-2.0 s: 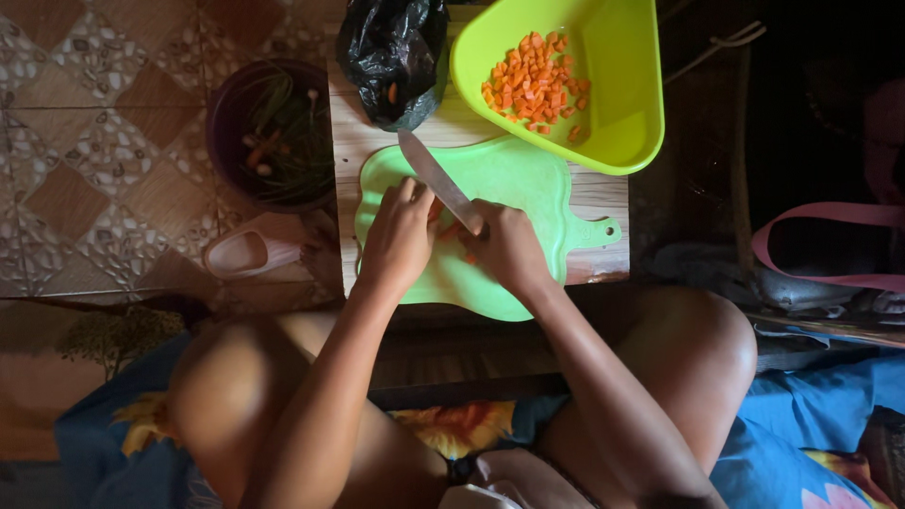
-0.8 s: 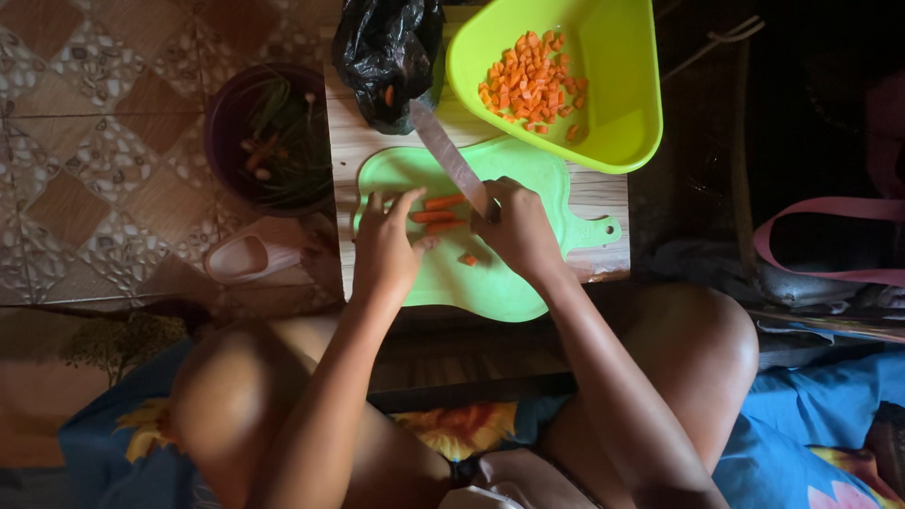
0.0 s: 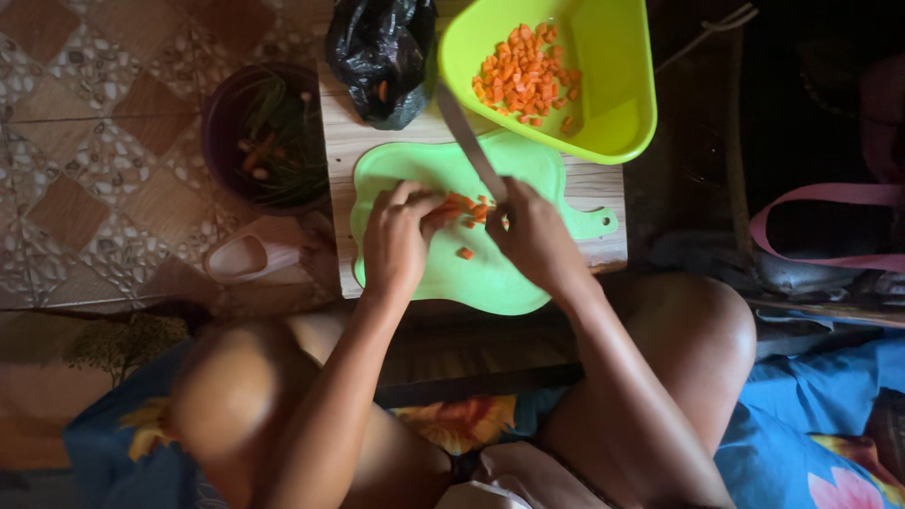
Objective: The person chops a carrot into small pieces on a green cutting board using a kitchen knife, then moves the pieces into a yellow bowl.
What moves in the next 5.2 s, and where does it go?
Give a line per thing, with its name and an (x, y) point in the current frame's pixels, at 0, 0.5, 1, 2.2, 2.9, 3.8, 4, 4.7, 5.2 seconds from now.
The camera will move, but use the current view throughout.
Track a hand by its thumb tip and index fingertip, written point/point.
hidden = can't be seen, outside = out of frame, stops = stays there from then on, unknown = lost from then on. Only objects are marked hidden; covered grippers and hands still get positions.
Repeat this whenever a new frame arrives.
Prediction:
kitchen knife: (492, 181) (480, 226) (464, 260) (463, 241) (469, 260) (455, 237) (455, 245) (454, 261) (445, 235)
left hand: (442, 215)/(441, 195) (449, 222)/(443, 198) (441, 216)/(442, 197) (446, 216)/(443, 191) (446, 216)/(440, 191) (437, 211)/(438, 189) (437, 212)/(437, 190) (429, 214)/(430, 190) (426, 207)/(428, 187)
right hand: (489, 213)/(494, 189) (483, 254)/(490, 240) (466, 299)/(472, 284) (461, 271)/(468, 266) (469, 284)/(476, 283) (454, 264)/(463, 254) (457, 283)/(469, 254) (450, 286)/(461, 288) (443, 268)/(451, 255)

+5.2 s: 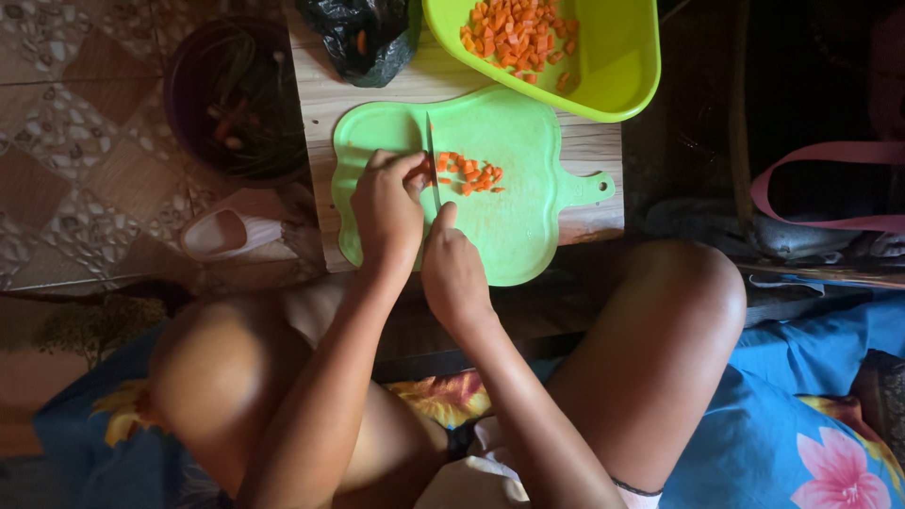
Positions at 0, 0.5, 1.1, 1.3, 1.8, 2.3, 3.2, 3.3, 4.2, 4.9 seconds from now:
kitchen knife: (438, 205) (436, 211) (446, 234) (439, 223) (434, 206) (432, 217) (453, 242) (452, 242) (440, 232) (435, 213)
left hand: (418, 175)/(420, 153) (418, 177)/(416, 154) (419, 172)/(416, 149) (416, 174)/(411, 151) (411, 171)/(409, 152) (411, 170)/(410, 152) (419, 169)/(416, 150) (428, 202)/(419, 153) (417, 189)/(415, 165) (412, 187)/(418, 172)
right hand: (437, 240)/(445, 226) (438, 247)/(449, 223) (442, 262)/(453, 260) (441, 255)/(448, 246) (438, 250)/(452, 215) (438, 261)/(450, 225) (447, 262)/(460, 267) (448, 262)/(461, 267) (437, 257)/(449, 256) (434, 245)/(443, 229)

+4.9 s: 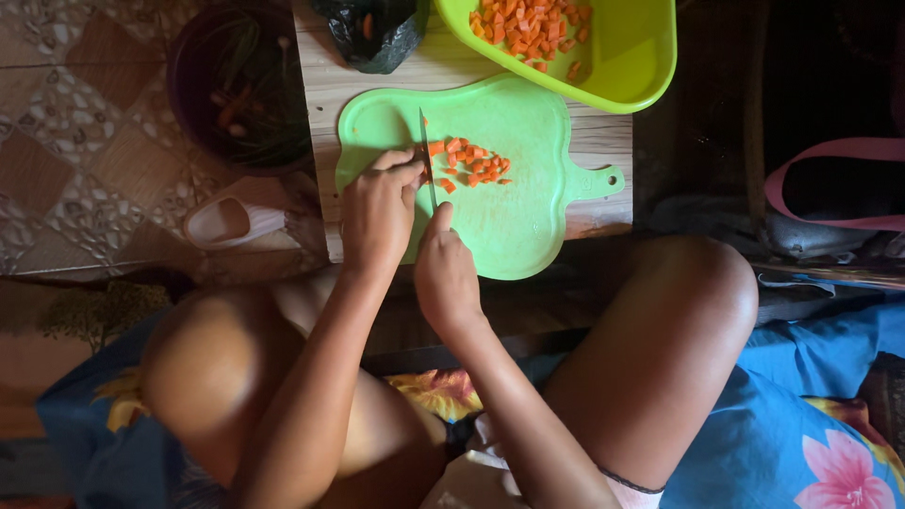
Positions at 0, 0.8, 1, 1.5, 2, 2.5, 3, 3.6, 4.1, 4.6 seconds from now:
kitchen knife: (436, 205) (431, 193) (435, 233) (454, 242) (459, 241) (451, 236) (440, 218) stops
left hand: (412, 179)/(418, 163) (408, 176)/(415, 159) (410, 174)/(414, 155) (423, 180)/(420, 155) (423, 166)/(420, 143) (414, 156)/(412, 150) (409, 162)/(405, 140) (410, 162)/(399, 137) (409, 163)/(399, 143) (410, 163)/(403, 152)
right hand: (433, 238)/(442, 222) (428, 230)/(444, 196) (441, 276)/(453, 238) (450, 265)/(457, 276) (452, 258)/(460, 268) (447, 255)/(456, 256) (438, 237)/(448, 240) (443, 235)/(452, 232) (450, 248)/(453, 229) (447, 233)/(453, 227)

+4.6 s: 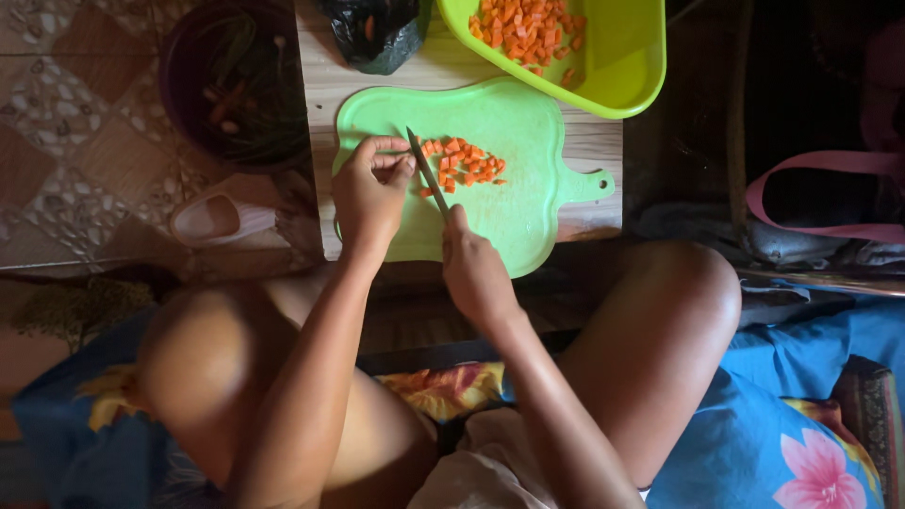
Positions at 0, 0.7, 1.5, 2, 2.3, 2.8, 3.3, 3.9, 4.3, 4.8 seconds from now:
kitchen knife: (444, 211) (453, 213) (445, 235) (446, 248) (455, 236) (466, 237) (474, 238) (504, 255) (542, 192) (546, 184)
bunch of cut carrot pieces: (460, 164) (462, 160) (462, 160) (460, 157) (464, 157) (467, 160) (467, 163) (471, 163) (467, 160) (438, 160)
left hand: (411, 161)/(404, 150) (429, 189)/(419, 180) (418, 178)/(416, 177) (419, 172)/(413, 169) (431, 161)/(418, 145) (439, 148)/(437, 135) (441, 146)/(452, 133) (450, 138)/(461, 127) (416, 141)/(433, 105) (403, 132)/(399, 95)
right hand: (446, 231)/(452, 225) (450, 231)/(457, 233) (444, 256)/(454, 258) (450, 279)/(457, 270) (452, 260)/(461, 265) (463, 257)/(471, 258) (473, 258)/(481, 261) (504, 284)/(516, 260) (531, 222)/(558, 184) (411, 168)/(463, 112)

